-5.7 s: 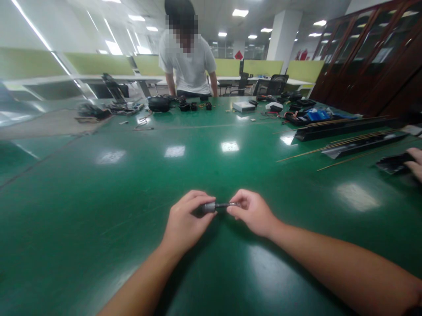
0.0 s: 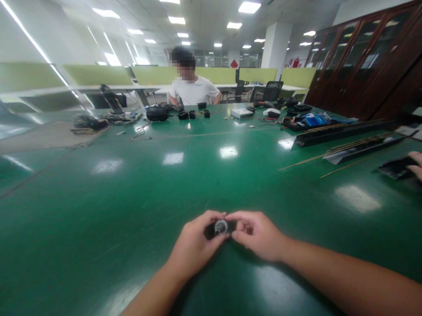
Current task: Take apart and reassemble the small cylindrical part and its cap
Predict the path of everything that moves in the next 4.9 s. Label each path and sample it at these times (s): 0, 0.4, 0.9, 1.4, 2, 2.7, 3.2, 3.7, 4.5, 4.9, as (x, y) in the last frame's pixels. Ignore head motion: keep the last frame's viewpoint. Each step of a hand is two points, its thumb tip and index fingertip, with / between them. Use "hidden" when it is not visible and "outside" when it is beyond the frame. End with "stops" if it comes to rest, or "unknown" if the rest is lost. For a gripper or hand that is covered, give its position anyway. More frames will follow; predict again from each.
right hand: (233, 236)/(223, 224) (233, 237)/(223, 224) (234, 237)/(226, 217) (233, 237)/(227, 213) (234, 235)/(230, 219) (234, 234)/(231, 224) (234, 234)/(231, 227) (232, 235)/(231, 229) stops

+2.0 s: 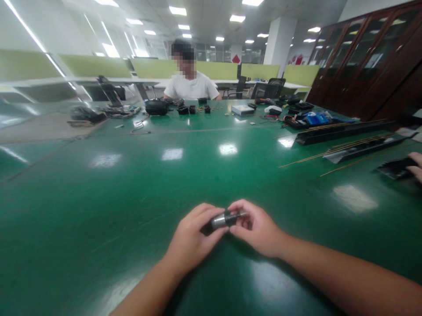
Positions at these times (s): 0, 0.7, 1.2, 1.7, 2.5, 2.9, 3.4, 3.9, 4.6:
right hand: (232, 230)/(228, 215) (231, 230)/(229, 220) (232, 230)/(229, 223) (230, 231)/(229, 225) (230, 230)/(231, 225) (230, 230)/(232, 226) (231, 228)/(233, 223) (232, 226)/(235, 220) (234, 224)/(236, 219)

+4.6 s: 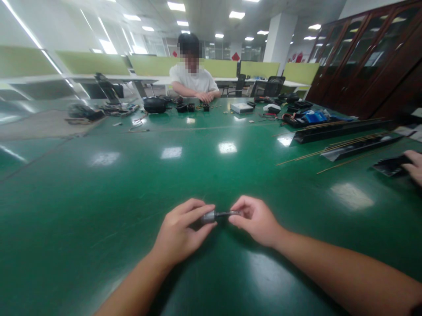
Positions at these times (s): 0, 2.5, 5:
left hand: (212, 221)/(216, 208) (163, 257)/(164, 233) unknown
right hand: (230, 220)/(233, 215) (222, 230)/(226, 226) (221, 240)/(227, 240)

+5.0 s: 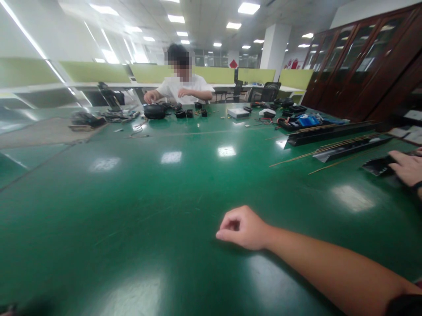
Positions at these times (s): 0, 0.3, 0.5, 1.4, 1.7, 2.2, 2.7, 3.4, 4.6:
small silver and black cylindrical part: hidden (155, 212) (209, 208) (211, 208) (212, 209) (211, 207) (210, 211) (213, 216) (215, 222)
right hand: (215, 237)/(222, 237) (216, 235)/(220, 233) (220, 231)/(222, 225) (223, 234)/(222, 227) (223, 235)/(222, 228) (223, 234)/(221, 227) (226, 225)/(227, 215) (224, 227)/(221, 213) (220, 227)/(221, 221)

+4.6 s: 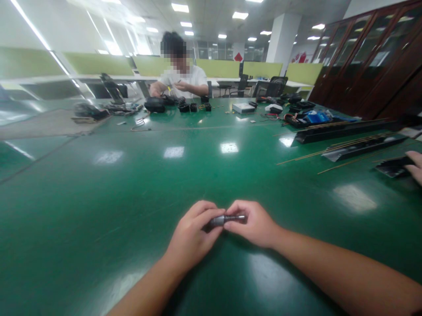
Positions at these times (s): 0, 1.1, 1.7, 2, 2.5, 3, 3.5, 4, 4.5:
small silver and black cylindrical part: (220, 220) (219, 220) (216, 218) (214, 217) (213, 216) (212, 215) stops
left hand: (219, 223)/(225, 215) (220, 223)/(224, 214) (218, 221)/(222, 212) (216, 220)/(220, 210) (214, 218)/(218, 209) (215, 218)/(218, 209) (213, 218)/(216, 209) stops
right hand: (225, 226)/(226, 220) (226, 224)/(229, 220) (226, 220)/(229, 219) (226, 218)/(229, 219) (227, 218)/(230, 216) (228, 216)/(231, 214) (229, 215)/(232, 213) stops

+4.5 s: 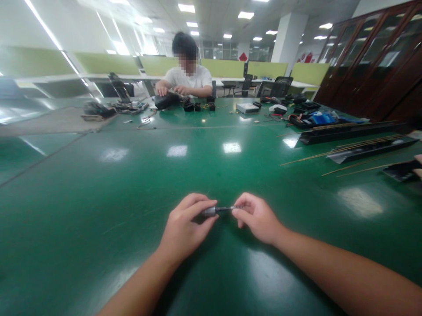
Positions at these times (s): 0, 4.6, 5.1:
right hand: (232, 212)/(236, 210) (223, 234)/(224, 230) (223, 231)/(222, 226)

